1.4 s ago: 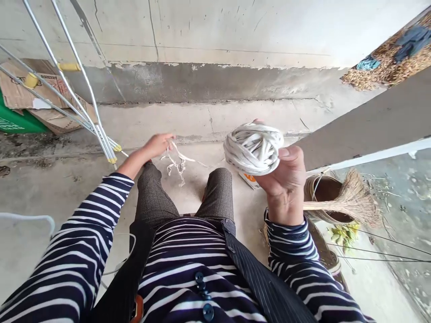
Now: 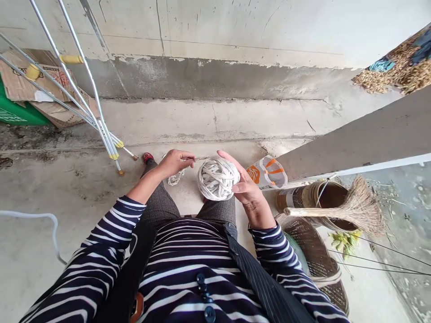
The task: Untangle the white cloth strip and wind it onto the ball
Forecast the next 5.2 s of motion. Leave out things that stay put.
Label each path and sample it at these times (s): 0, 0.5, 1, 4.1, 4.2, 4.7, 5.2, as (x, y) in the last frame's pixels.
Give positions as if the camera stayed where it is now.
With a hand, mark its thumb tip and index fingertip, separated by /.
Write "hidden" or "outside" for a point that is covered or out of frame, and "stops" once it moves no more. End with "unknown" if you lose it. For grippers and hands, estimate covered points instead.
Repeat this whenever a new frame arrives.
ball of wound white cloth: (218, 179) (220, 167) (216, 152) (257, 176) (231, 166) (246, 160) (295, 137)
tangled white cloth strip: (176, 175) (175, 164) (176, 168) (178, 183) (174, 179) (173, 177) (170, 172)
left hand: (195, 161)/(193, 165) (193, 173)/(191, 180) (205, 191)/(200, 202) (207, 163)/(210, 155) (220, 163)/(223, 161) (192, 170)/(193, 175) (170, 167)/(175, 163)
right hand: (231, 191)/(218, 154) (226, 183)/(223, 149) (211, 165)/(218, 143) (275, 184)/(255, 151) (249, 173)/(236, 146) (265, 165)/(256, 139) (301, 157)/(292, 121)

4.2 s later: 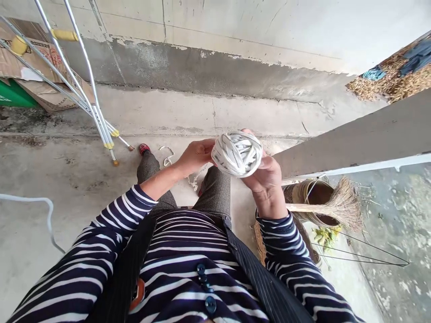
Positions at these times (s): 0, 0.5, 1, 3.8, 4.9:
ball of wound white cloth: (237, 153) (252, 148) (306, 125) (379, 88) (217, 134)
tangled white cloth strip: (176, 166) (174, 166) (169, 162) (199, 80) hidden
left hand: (224, 152)/(226, 151) (193, 160)/(194, 166) (169, 157)/(174, 154) outside unknown
right hand: (256, 160)/(242, 135) (271, 153)/(263, 129) (310, 143)/(303, 109) (362, 123)/(426, 80) (224, 145)/(230, 121)

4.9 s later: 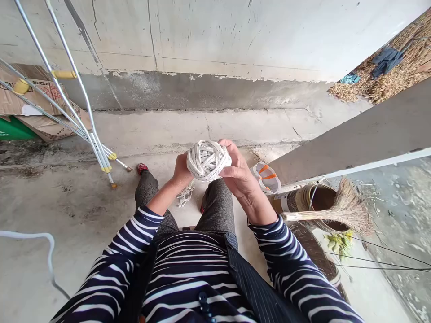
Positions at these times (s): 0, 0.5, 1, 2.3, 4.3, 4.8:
ball of wound white cloth: (208, 161) (229, 158) (216, 166) (230, 165) (245, 175) (210, 160)
tangled white cloth strip: hidden (182, 191) (179, 197) (180, 198) (177, 193) (199, 206)
right hand: (215, 173)/(220, 147) (241, 167)/(232, 146) (230, 174)/(219, 152) (241, 172)/(228, 147) (258, 193)/(241, 150) (209, 182)/(217, 150)

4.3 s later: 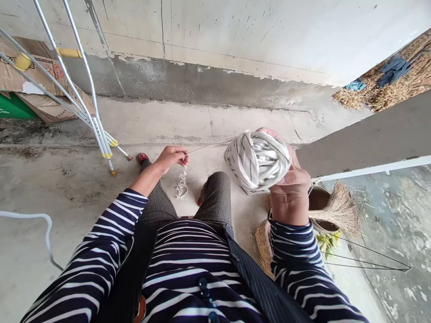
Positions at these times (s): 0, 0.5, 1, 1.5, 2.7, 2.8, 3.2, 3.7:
ball of wound white cloth: (258, 161) (222, 147) (207, 164) hidden (215, 176) (218, 179) (219, 179) (212, 189)
tangled white cloth strip: (182, 180) (204, 192) (189, 192) (190, 190) (180, 184) (179, 187) (185, 194) (182, 187)
left hand: (187, 157)/(189, 159) (206, 203)/(206, 206) (202, 176)/(203, 184) (201, 171)/(205, 181) (187, 166)/(181, 173) (188, 171)/(182, 177) (203, 192)/(201, 189) (196, 172)/(186, 178)
right hand: (271, 177)/(255, 137) (219, 168)/(229, 138) (210, 177)/(206, 156) unknown

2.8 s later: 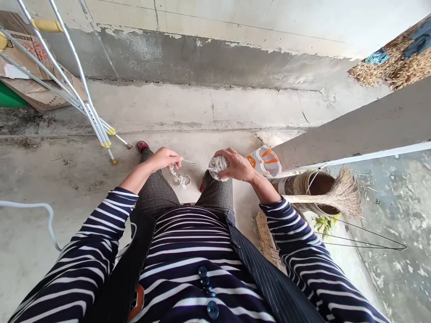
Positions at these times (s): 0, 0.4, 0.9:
ball of wound white cloth: (218, 167) (219, 167) (212, 177)
tangled white cloth strip: (178, 176) (184, 183) (181, 177)
left hand: (187, 159)/(180, 165) (203, 180)/(201, 177) (195, 161)/(185, 167)
right hand: (220, 176)/(213, 158) (221, 174)/(216, 157) (215, 183)/(206, 169)

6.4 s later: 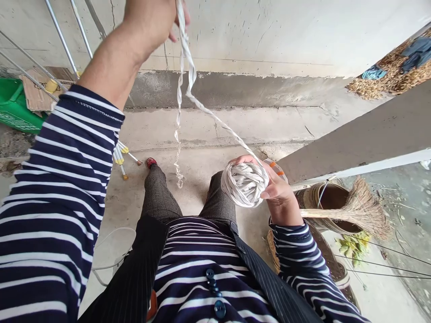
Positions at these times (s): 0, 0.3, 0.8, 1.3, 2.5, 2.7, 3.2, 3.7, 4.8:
ball of wound white cloth: (244, 183) (240, 182) (217, 175) (211, 181) (211, 170) (208, 178) (211, 181) (213, 177) (201, 185)
tangled white cloth strip: (183, 85) (174, 144) (193, 181) (192, 183) (183, 161) (178, 161) (173, 172) (179, 177) (188, 162)
left hand: (157, 11)/(175, 56) (164, 104)/(169, 103) (208, 169)/(209, 162) (204, 174)/(205, 173) (183, 145)/(188, 150) (179, 135)/(181, 134) (170, 154)/(171, 158) (203, 179)/(205, 177) (190, 151)/(191, 148)
right hand: (262, 198)/(238, 164) (255, 195)/(234, 166) (224, 180)/(212, 164) (217, 186)/(206, 168) (208, 177)/(209, 161) (207, 184)/(205, 169) (212, 186)/(207, 172) (213, 182)/(208, 168) (203, 196)/(196, 171)

